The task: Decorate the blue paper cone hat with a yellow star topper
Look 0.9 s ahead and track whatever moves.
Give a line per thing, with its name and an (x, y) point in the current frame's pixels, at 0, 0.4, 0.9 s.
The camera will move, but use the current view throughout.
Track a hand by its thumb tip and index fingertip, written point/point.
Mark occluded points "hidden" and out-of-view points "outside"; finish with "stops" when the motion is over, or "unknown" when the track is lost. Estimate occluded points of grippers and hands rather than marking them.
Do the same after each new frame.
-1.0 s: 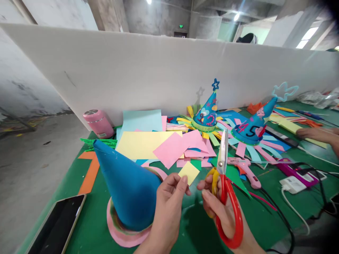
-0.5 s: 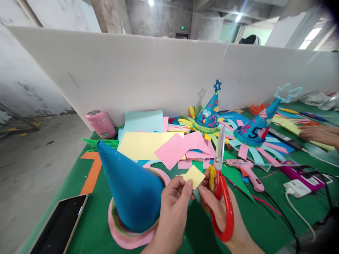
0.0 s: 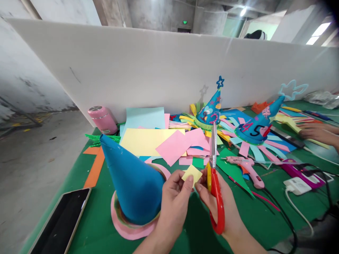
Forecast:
red and yellow handled scissors: (213, 171) (213, 172) (222, 168)
small yellow paper square: (192, 175) (184, 171) (194, 177)
left hand: (194, 176)/(194, 181) (183, 173)/(184, 177) (196, 176)/(194, 183)
right hand: (195, 183)/(201, 175) (196, 181)/(202, 175) (205, 176)/(209, 171)

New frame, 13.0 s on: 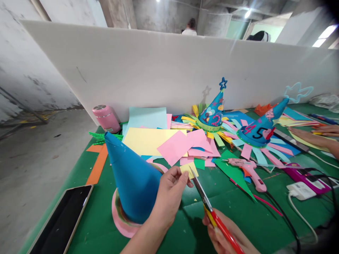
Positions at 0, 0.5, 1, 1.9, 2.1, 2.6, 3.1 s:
red and yellow handled scissors: hidden hidden (216, 204) (217, 175) stops
small yellow paper square: (189, 171) (189, 171) (178, 164) (193, 178) stops
left hand: (188, 171)/(190, 181) (187, 171)/(189, 181) (178, 166)/(179, 171) (197, 178)/(197, 178) (197, 180)/(198, 184) (197, 179)/(198, 184) (194, 175)/(192, 179)

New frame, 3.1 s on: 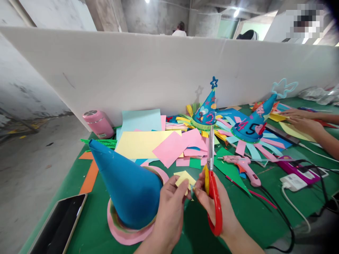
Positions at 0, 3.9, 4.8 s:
red and yellow handled scissors: (211, 174) (201, 202) (204, 200)
small yellow paper square: (185, 181) (179, 165) (178, 164)
left hand: (187, 177)/(186, 181) (177, 168)/(183, 173) (178, 168)/(181, 173)
right hand: (192, 188)/(199, 178) (199, 213)/(194, 219) (207, 213)/(197, 220)

